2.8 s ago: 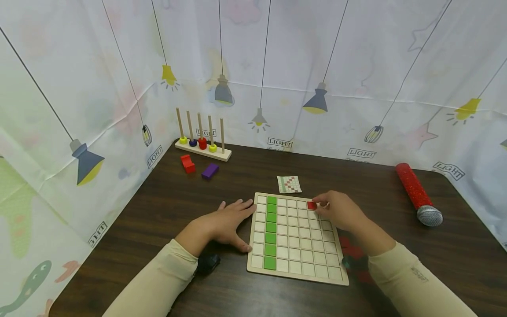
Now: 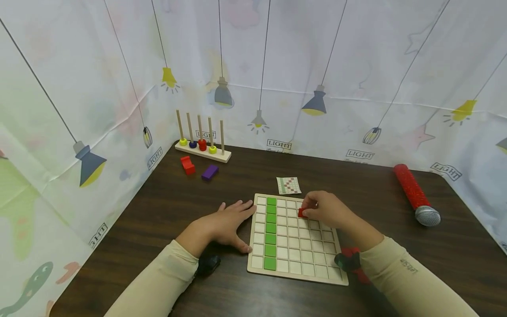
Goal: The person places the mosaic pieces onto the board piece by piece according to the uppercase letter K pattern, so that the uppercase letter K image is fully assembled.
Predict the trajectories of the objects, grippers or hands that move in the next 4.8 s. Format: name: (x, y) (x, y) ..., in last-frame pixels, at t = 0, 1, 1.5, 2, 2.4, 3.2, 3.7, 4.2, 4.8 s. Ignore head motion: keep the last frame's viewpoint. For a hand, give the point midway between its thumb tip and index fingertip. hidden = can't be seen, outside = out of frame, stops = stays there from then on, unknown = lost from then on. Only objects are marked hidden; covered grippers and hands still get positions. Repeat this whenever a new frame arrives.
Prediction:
red square mosaic tile: (346, 251) (346, 251) (346, 251) (346, 251) (346, 248) (328, 217) (299, 217) (292, 221) (291, 221)
right hand: (310, 210) (315, 212) (344, 238) (351, 251) (353, 247) (337, 215) (309, 214) (302, 217) (299, 221)

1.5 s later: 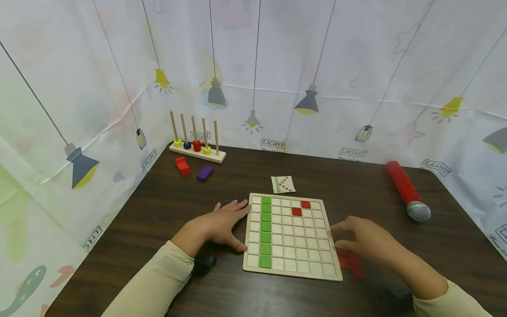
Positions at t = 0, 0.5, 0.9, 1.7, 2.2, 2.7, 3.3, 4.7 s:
red square mosaic tile: (341, 252) (341, 252) (340, 244) (322, 215) (294, 215) (287, 219) stops
right hand: (338, 235) (345, 247) (347, 243) (331, 212) (304, 212) (297, 215) (294, 219) (348, 261)

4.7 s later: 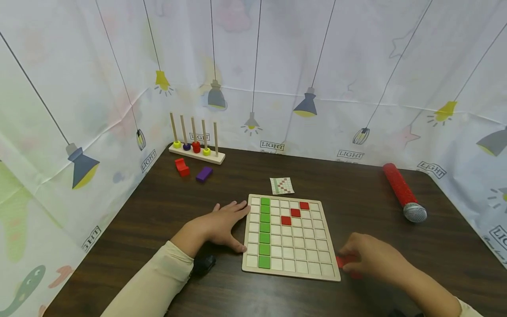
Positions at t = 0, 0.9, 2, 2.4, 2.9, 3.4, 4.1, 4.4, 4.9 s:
red square mosaic tile: (341, 262) (339, 245) (276, 226) stops
right hand: (346, 261) (346, 241) (287, 223) (285, 225) (283, 228) (290, 224) (353, 243) (355, 247) (354, 240)

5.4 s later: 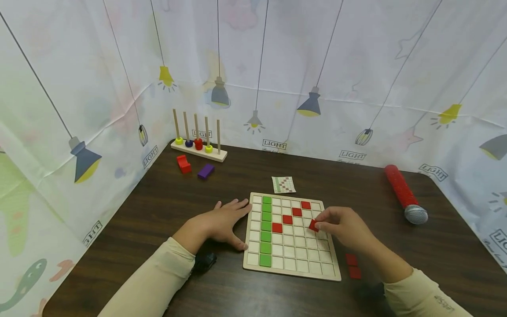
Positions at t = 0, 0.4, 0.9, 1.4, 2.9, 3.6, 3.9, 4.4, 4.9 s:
red square mosaic tile: (314, 225) (292, 235) (288, 239) stops
red square mosaic tile: (352, 260) hidden hidden hidden (352, 261) (327, 243) (306, 247) (301, 252) (301, 252)
right hand: (323, 223) (301, 231) (295, 237) (296, 240) (358, 261) (333, 241) (315, 245) (308, 249) (306, 253)

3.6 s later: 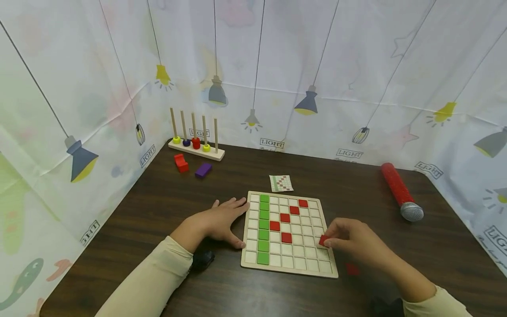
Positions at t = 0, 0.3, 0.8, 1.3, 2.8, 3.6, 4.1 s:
red square mosaic tile: (324, 240) (304, 245) (299, 250) stops
red square mosaic tile: (353, 269) (353, 269) (353, 269) hidden (352, 268) (319, 254) (313, 266)
right hand: (330, 238) (312, 242) (305, 246) (303, 250) (358, 266) (328, 251) (321, 261)

